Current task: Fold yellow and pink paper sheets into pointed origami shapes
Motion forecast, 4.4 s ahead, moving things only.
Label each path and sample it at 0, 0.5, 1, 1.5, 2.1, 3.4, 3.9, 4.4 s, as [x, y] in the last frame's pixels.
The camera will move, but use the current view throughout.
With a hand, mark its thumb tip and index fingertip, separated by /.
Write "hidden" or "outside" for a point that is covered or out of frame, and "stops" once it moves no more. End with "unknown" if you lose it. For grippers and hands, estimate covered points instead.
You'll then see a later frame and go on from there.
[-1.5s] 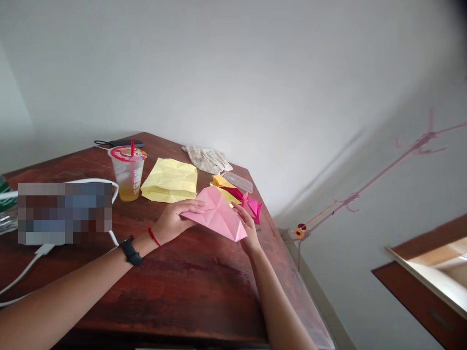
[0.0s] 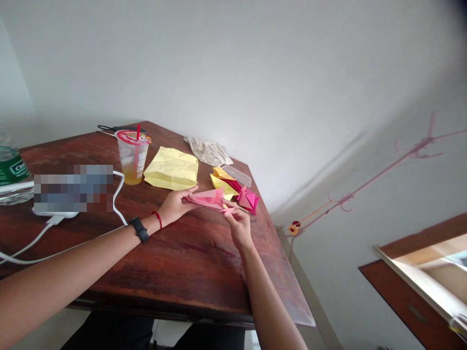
light pink origami paper: [210, 200] [216, 207] [212, 203] [218, 213] [212, 213] [203, 224] [203, 231] [208, 227]
left hand: [202, 205]/[198, 205] [206, 204]/[192, 200] [202, 208]/[205, 207] [208, 215]/[209, 213] [202, 197]/[201, 199] [205, 210]/[203, 208] [208, 206]/[207, 209] [207, 201]/[206, 201]
right hand: [223, 213]/[225, 218] [223, 212]/[228, 200] [217, 219]/[221, 203] [223, 212]/[227, 201] [222, 209]/[225, 204] [213, 216]/[212, 217] [209, 220]/[209, 225] [213, 217]/[211, 221]

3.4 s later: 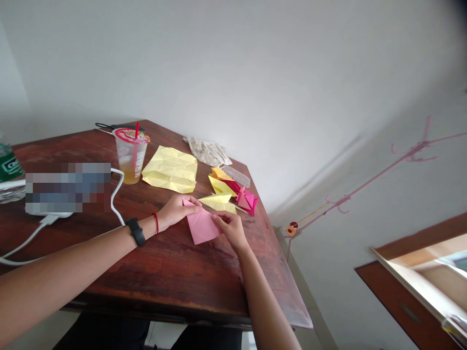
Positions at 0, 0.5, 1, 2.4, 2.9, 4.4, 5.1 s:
light pink origami paper: [202, 225] [202, 232] [207, 228] [205, 228] [206, 229] [196, 237] [193, 251]
left hand: [203, 210]/[201, 209] [207, 206]/[206, 210] [206, 201]/[205, 202] [204, 199]/[201, 198] [203, 201]/[195, 200] [205, 209]/[199, 211] [208, 218]/[198, 222]
right hand: [212, 216]/[211, 217] [208, 220]/[208, 226] [212, 217]/[209, 221] [209, 218]/[208, 222] [209, 217]/[208, 222] [204, 222]/[206, 226] [202, 223]/[202, 228]

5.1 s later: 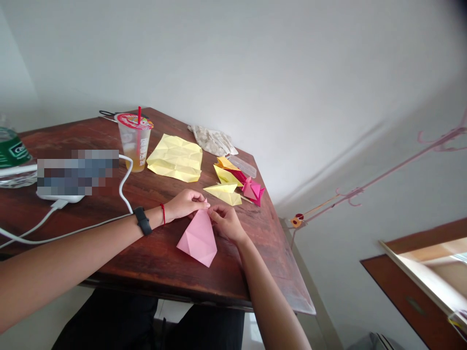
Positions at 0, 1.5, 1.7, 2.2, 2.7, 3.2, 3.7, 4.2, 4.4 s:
light pink origami paper: [198, 238] [219, 215] [216, 217] [214, 224] [217, 217] stops
left hand: [213, 206]/[203, 211] [211, 213]/[210, 208] [209, 211]/[208, 208] [202, 216]/[203, 215] [196, 212]/[198, 217] [190, 210]/[192, 217] [193, 209]/[194, 215] [192, 212]/[189, 217] [191, 211]/[190, 217]
right hand: [207, 212]/[207, 216] [229, 199]/[225, 202] [218, 209]/[218, 206] [217, 214]/[215, 216] [219, 229]/[212, 232] [221, 232]/[210, 227] [221, 232]/[210, 228] [221, 233]/[211, 229] [221, 233]/[211, 232]

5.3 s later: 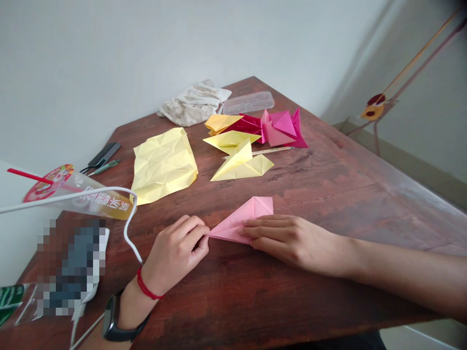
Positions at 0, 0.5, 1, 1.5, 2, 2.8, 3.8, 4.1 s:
light pink origami paper: [242, 219] [242, 219] [245, 217] [248, 218] [248, 219] [249, 235] [255, 254] [251, 255]
left hand: [203, 233]/[208, 240] [201, 246]/[206, 251] [222, 246]/[232, 242] [220, 257]/[235, 249] [225, 268]/[236, 245] [265, 294]/[244, 247] [275, 298]/[248, 249] [275, 301]/[247, 248]
right hand: [262, 249]/[247, 250] [263, 253]/[250, 253] [262, 250]/[240, 246] [266, 252]/[250, 256] [277, 255]/[254, 261] [280, 269]/[256, 257] [232, 278]/[219, 252] [230, 276]/[218, 244]

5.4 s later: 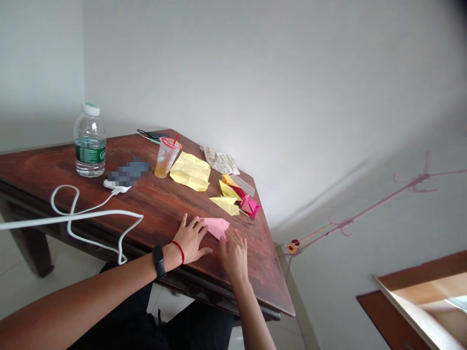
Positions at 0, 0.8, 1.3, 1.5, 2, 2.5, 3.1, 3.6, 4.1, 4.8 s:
light pink origami paper: [216, 227] [215, 224] [216, 224] [217, 224] [222, 227] [222, 228] [222, 228] [224, 227] [238, 203] [230, 204]
left hand: [213, 250]/[209, 229] [199, 240]/[201, 222] [198, 236]/[196, 220] [197, 235]/[197, 219] [196, 234]/[196, 219] [192, 233]/[195, 220] [191, 233]/[194, 225] [202, 232]/[211, 227] [225, 206]/[225, 203] [219, 211]/[224, 205]
right hand: [223, 239]/[221, 230] [213, 247]/[214, 232] [212, 247]/[214, 231] [213, 246]/[214, 231] [226, 246]/[222, 238] [239, 247]/[234, 240] [248, 249]/[238, 248] [247, 247]/[237, 250] [248, 224]/[246, 222] [233, 205]/[234, 205]

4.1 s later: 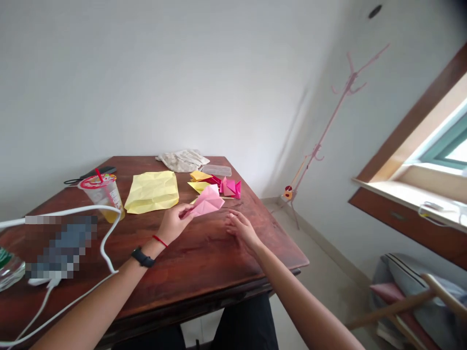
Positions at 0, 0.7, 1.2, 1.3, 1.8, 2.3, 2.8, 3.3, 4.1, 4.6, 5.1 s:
light pink origami paper: [207, 202] [202, 207] [200, 202] [199, 199] [198, 207] [193, 210] [196, 213] [195, 214] [190, 215] [198, 210] [200, 209]
left hand: [196, 213]/[197, 209] [196, 220]/[198, 210] [189, 210]/[190, 207] [186, 206]/[189, 206] [188, 212]/[189, 211] [191, 215]/[189, 216] [189, 214]/[182, 215] [186, 209]/[177, 209] [176, 200]/[176, 200] [181, 209]/[183, 203] [182, 210]/[183, 210]
right hand: [229, 215]/[228, 213] [207, 204]/[210, 203] [216, 197]/[216, 191] [217, 198]/[215, 190] [204, 215]/[203, 209] [202, 214]/[200, 212] [202, 212]/[205, 219] [201, 212]/[204, 209] [199, 214]/[202, 218] [207, 208]/[208, 211] [210, 205]/[209, 209]

